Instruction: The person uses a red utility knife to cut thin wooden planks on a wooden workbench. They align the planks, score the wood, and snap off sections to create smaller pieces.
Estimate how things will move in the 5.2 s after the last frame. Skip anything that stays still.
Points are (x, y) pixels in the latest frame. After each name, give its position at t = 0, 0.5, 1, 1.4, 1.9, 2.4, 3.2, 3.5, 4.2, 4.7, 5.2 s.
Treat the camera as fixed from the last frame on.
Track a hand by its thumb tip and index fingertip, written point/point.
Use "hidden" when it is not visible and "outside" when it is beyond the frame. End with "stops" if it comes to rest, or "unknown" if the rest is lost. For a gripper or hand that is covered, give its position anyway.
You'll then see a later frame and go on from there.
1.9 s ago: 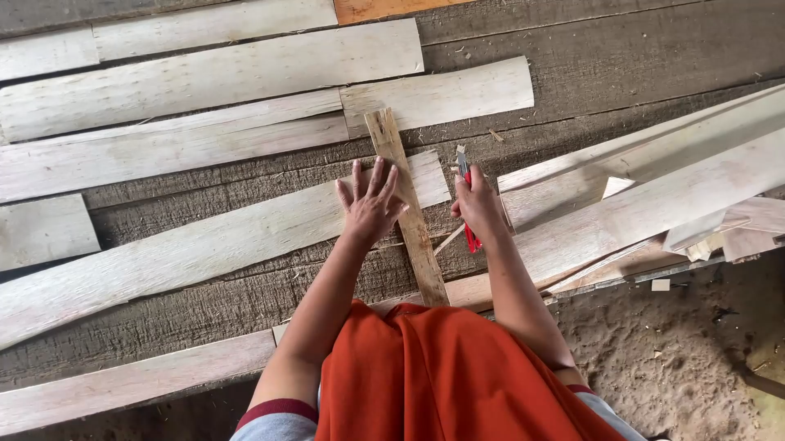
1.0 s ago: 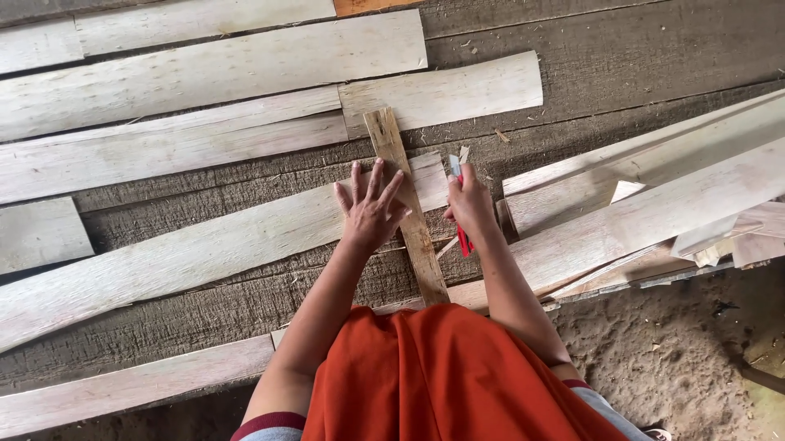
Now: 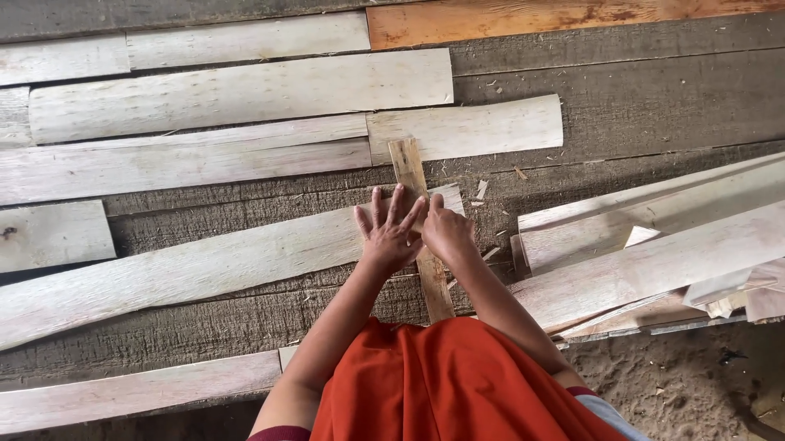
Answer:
red utility knife: hidden hidden hidden (445, 223) hidden hidden hidden hidden (455, 221) (456, 258) hidden
right hand: (430, 220)/(431, 215) (432, 244)/(439, 235) (445, 271)/(446, 258) (439, 227)/(443, 224) (428, 221)/(431, 212) (436, 238)/(436, 229) (445, 267)/(448, 257) (447, 268)/(448, 257) (447, 233)/(451, 227) (431, 225)/(435, 215) (437, 244)/(439, 228)

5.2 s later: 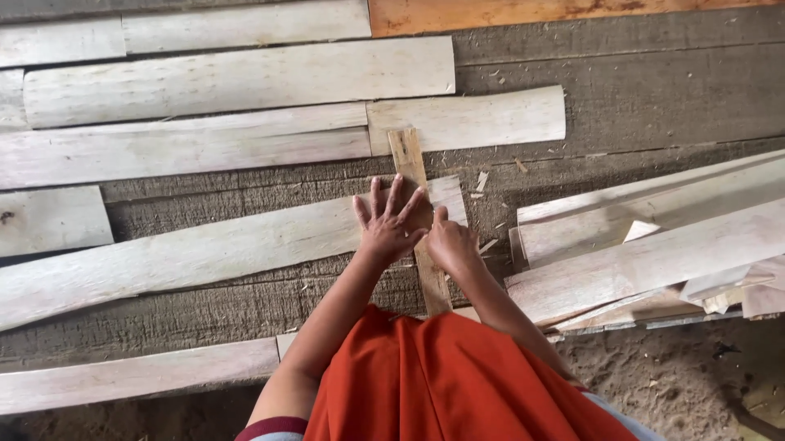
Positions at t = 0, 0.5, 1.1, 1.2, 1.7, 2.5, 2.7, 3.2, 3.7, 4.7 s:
red utility knife: hidden hidden hidden hidden hidden (512, 244) (499, 216) (499, 216) (499, 216) (483, 202)
small veneer offcut: hidden hidden hidden hidden hidden hidden (444, 199) (445, 204) (470, 237) (470, 245)
right hand: (435, 235)/(438, 220) (446, 270)/(451, 261) (425, 212)/(431, 203) (427, 226)/(435, 211) (434, 236)/(439, 229) (482, 204)/(486, 189) (458, 204)/(461, 185) (442, 185)/(445, 186) (474, 223)/(469, 218) (478, 207)/(486, 187)

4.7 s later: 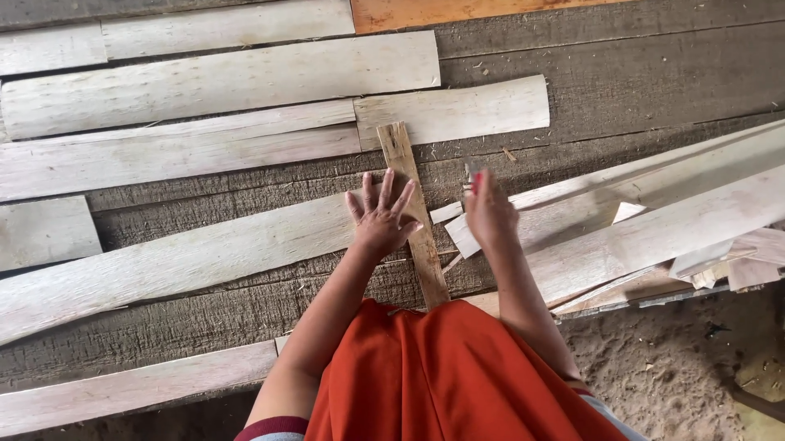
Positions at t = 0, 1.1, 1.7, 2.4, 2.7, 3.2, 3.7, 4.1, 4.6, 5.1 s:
red utility knife: (476, 186) (472, 235) (481, 263) (472, 277) (467, 285) (534, 272) (456, 286) (409, 268) (320, 259) (322, 249)
wooden straightedge stick: (413, 217) (413, 216) (416, 220) (416, 220) (416, 220) (416, 220) (418, 219) (379, 287) stops
long pale veneer plank: (215, 250) (209, 249) (209, 242) (194, 235) (194, 235) (194, 235) (194, 235) (194, 235) (164, 247) (164, 197)
small veneer offcut: (464, 235) (454, 245) (462, 253) (461, 253) (463, 251) (495, 252) stops
left hand: (418, 228)/(413, 184) (416, 228)/(413, 184) (416, 219)/(408, 186) (404, 255)/(408, 247) (417, 261)/(406, 251) (411, 246)/(406, 241) (385, 250)/(390, 244) (358, 255)/(360, 247) (353, 249)/(358, 245) (344, 243)/(349, 239)
right hand: (470, 196)/(476, 176) (465, 233)/(468, 228) (474, 258)/(462, 232) (462, 257)/(459, 245) (466, 265)/(458, 244) (534, 251)/(531, 234) (434, 258)/(438, 247) (416, 238)/(411, 228) (351, 232)/(329, 195) (365, 201)/(361, 191)

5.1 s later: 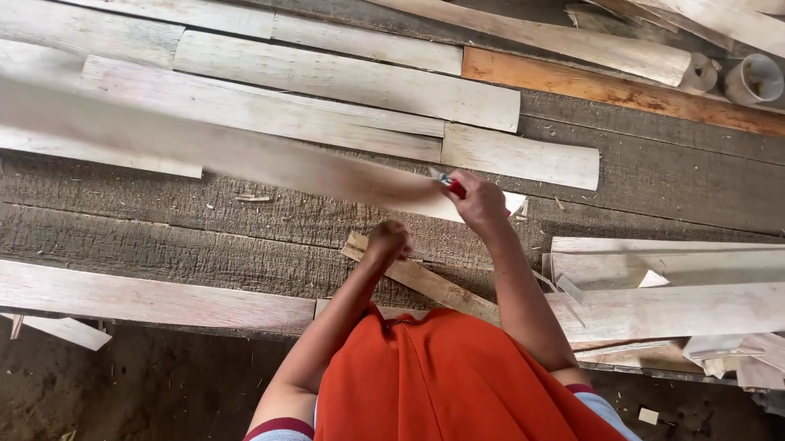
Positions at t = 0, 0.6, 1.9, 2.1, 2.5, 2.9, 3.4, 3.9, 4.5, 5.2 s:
red utility knife: (455, 187) (499, 218) (480, 227) (454, 230) (454, 236) (444, 245) (438, 277) (452, 269) (552, 256) (482, 210)
wooden straightedge stick: (423, 281) (423, 281) (423, 281) (423, 281) (423, 281) (423, 281) (438, 287) (455, 284) (536, 275) (544, 239)
long pale veneer plank: (258, 158) (426, 102) (427, 167) (401, 177) (332, 168) (304, 169) (288, 182) (287, 180) (308, 187) (300, 200)
left hand: (407, 234)/(409, 234) (388, 173)/(388, 149) (442, 229)/(430, 213) (393, 200)/(396, 205) (372, 197)/(369, 193) (372, 203)/(365, 206) (351, 204)/(343, 208) (345, 192)/(338, 210) (432, 217)/(429, 191) (441, 214)/(434, 183)
right hand: (447, 197)/(447, 187) (469, 202)/(479, 171) (483, 196)/(486, 204) (455, 203)/(457, 210) (454, 211)/(453, 219) (438, 218)/(441, 227) (413, 280)/(429, 266) (451, 277)/(444, 276) (550, 269)/(549, 256) (483, 217)/(476, 203)

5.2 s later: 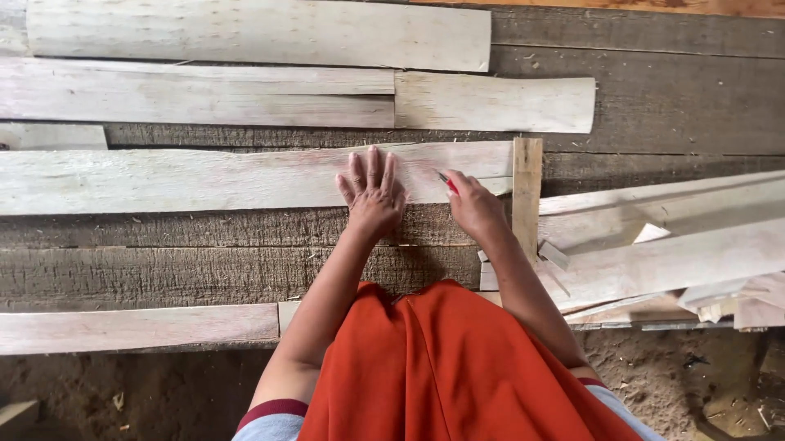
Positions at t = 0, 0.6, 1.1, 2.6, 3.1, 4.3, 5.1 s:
red utility knife: (451, 186) (450, 195) (453, 200) (474, 235) (459, 252) (452, 248) (467, 169)
wooden straightedge stick: (526, 214) (526, 214) (526, 214) (454, 218) (450, 220) (444, 217) (443, 219)
long pale veneer plank: (258, 179) (262, 177) (267, 177) (296, 177) stops
left hand: (404, 195)/(392, 158) (395, 193)/(393, 153) (396, 194)/(393, 154) (419, 205)/(435, 167) (435, 198)/(438, 164) (441, 204)/(444, 162) (443, 212)/(446, 163)
right hand: (452, 195)/(444, 177) (444, 199)/(438, 190) (436, 202)/(425, 201) (451, 242)/(473, 203) (440, 247)/(462, 213) (433, 247)/(456, 211) (467, 184)/(471, 176)

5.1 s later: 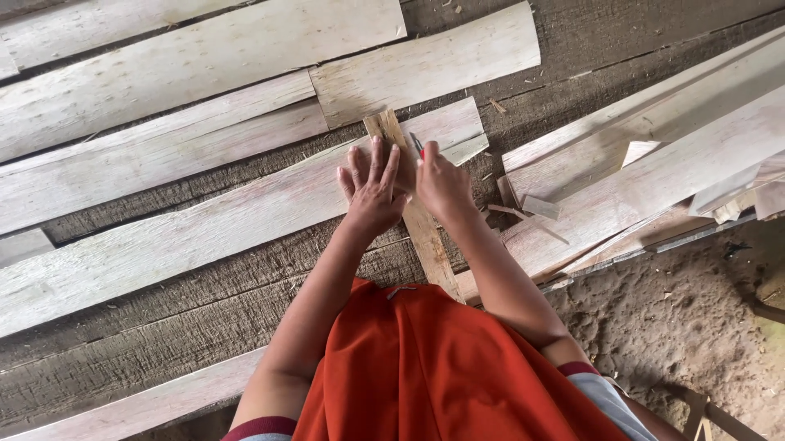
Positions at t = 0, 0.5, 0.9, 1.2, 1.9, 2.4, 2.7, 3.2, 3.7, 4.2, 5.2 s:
red utility knife: (420, 151) (420, 161) (420, 169) (420, 176) (434, 198) (406, 140) (408, 146) (412, 155) (415, 164) (422, 185) hidden
long pale veneer plank: (245, 214) (244, 213) (244, 214) (241, 217) (234, 220) (229, 218) (232, 215) (228, 215) (231, 212) stops
right hand: (424, 167)/(427, 156) (409, 156)/(413, 148) (416, 168)/(415, 160) (420, 194)/(425, 187) (435, 211)/(442, 213) (406, 150)/(409, 150) (400, 147)/(408, 144) (408, 153)/(409, 153) (417, 184)/(421, 180) (430, 206)/(432, 199) (407, 150)/(411, 148)

